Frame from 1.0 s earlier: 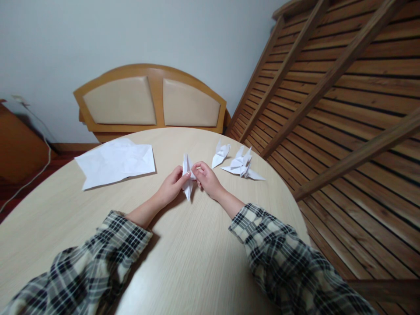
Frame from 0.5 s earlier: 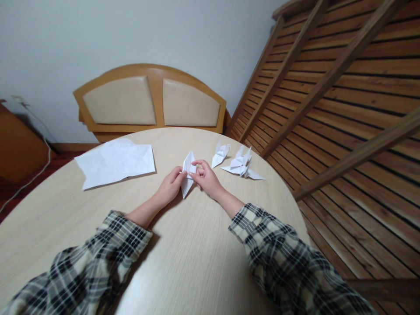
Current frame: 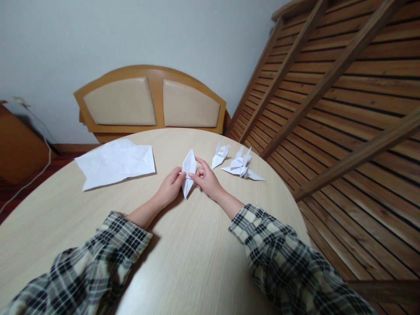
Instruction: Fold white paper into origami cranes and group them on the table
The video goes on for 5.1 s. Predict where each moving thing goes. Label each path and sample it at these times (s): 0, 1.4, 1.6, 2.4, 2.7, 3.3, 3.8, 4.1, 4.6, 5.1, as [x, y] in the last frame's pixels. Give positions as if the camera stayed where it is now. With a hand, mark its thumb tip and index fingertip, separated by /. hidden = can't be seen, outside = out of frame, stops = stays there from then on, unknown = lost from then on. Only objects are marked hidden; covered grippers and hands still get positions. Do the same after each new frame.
left hand: [186, 173]/[187, 176] [186, 173]/[189, 170] [186, 173]/[188, 169] [187, 174]/[185, 163] [188, 174]/[188, 165] [187, 173]/[186, 170] [185, 174]/[183, 171] [184, 175]/[183, 172] stops
right hand: [188, 174]/[193, 158] [187, 176]/[190, 158] [187, 176]/[189, 163] [188, 174]/[191, 172] stops

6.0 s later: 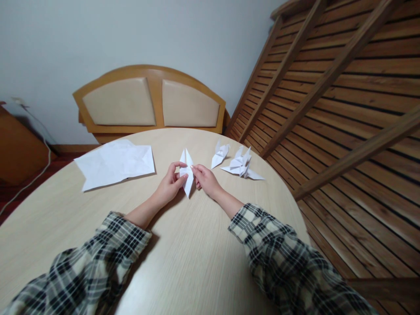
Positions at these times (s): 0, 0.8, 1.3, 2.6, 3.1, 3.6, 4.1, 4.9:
left hand: [190, 176]/[186, 166] [187, 171]/[186, 178] [189, 175]/[187, 178] [186, 173]/[185, 178] [187, 172]/[186, 178] [189, 173]/[185, 180] [186, 172]/[183, 179] [190, 175]/[187, 178]

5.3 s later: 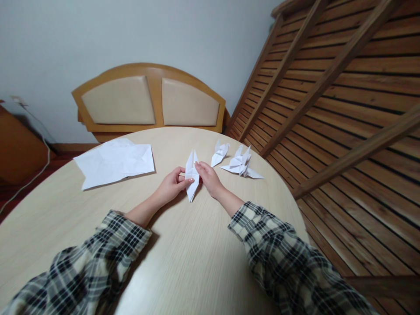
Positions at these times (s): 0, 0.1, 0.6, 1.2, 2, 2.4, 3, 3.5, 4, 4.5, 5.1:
white origami paper crane: [192, 175] [194, 177] [197, 183] [196, 191] [199, 192] [200, 192] [200, 193] stops
left hand: [195, 181]/[190, 177] [197, 184]/[191, 179] [193, 178]/[189, 185] [186, 172]/[187, 169] [186, 174]/[186, 170] [185, 175]/[186, 172] [189, 177]/[186, 174] [187, 177]/[187, 178] stops
right hand: [194, 163]/[195, 172] [191, 166]/[193, 171] [193, 165]/[194, 171] [182, 177]/[183, 179] [185, 176]/[185, 177] [185, 178]/[185, 178] [187, 178]/[190, 180] [187, 178]/[189, 179] [187, 176]/[190, 179] [187, 176]/[189, 179] [186, 181]/[187, 182]

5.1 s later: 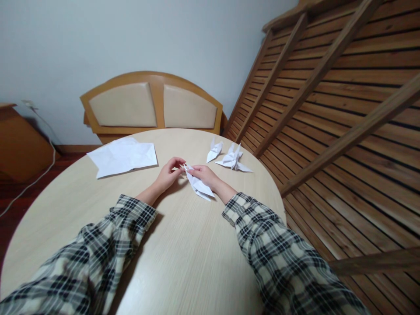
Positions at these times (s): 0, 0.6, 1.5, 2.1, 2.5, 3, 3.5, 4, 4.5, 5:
left hand: [184, 169]/[185, 165] [186, 171]/[186, 169] [186, 168]/[184, 170] [186, 168]/[186, 170] [186, 169]/[185, 169] [188, 170]/[186, 176] stops
right hand: [185, 172]/[186, 174] [185, 173]/[187, 175] [186, 170]/[190, 173] [188, 166]/[191, 171] [188, 164]/[191, 171] [188, 165]/[191, 171] [186, 167]/[190, 172] [185, 167]/[190, 173] [188, 164]/[188, 172] [185, 167]/[190, 173]

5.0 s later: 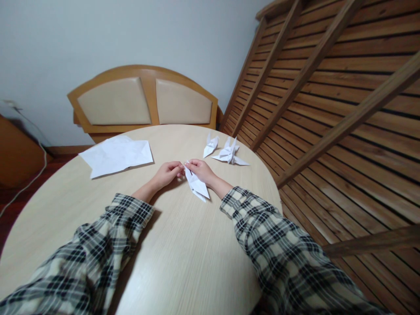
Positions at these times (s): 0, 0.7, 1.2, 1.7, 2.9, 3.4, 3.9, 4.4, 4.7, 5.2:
white origami paper crane: [196, 183] [197, 184] [192, 178] [191, 178] [185, 172] [185, 173] [186, 173] [186, 171] [188, 165] [184, 161]
left hand: [184, 168]/[182, 175] [185, 168]/[183, 175] [180, 163]/[180, 170] [182, 162]/[180, 169] [175, 157]/[174, 162] [177, 158]/[174, 166] [173, 153]/[173, 163] [171, 151]/[172, 161] [179, 159]/[177, 172] [179, 159]/[179, 165]
right hand: [181, 163]/[186, 169] [181, 165]/[187, 170] [183, 163]/[184, 167] [183, 165]/[185, 169] [181, 169]/[184, 173] [180, 169]/[184, 174] [181, 167]/[186, 173] [182, 165]/[186, 171] [189, 157]/[193, 165] [195, 153]/[188, 161]

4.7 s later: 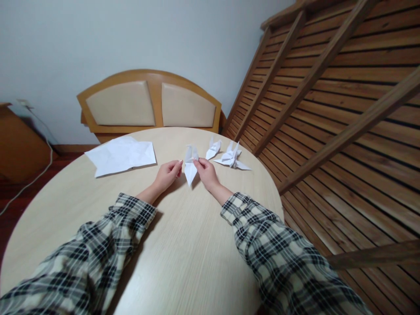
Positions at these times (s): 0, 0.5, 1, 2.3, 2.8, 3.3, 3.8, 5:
left hand: [182, 161]/[180, 174] [182, 161]/[182, 167] [185, 162]/[182, 172] [187, 170]/[184, 175] [181, 160]/[180, 170] [185, 164]/[185, 171] stops
right hand: [192, 160]/[195, 168] [197, 156]/[191, 163] [189, 163]/[189, 168] [186, 169]/[190, 177] [189, 162]/[189, 169] [188, 167]/[191, 174] stops

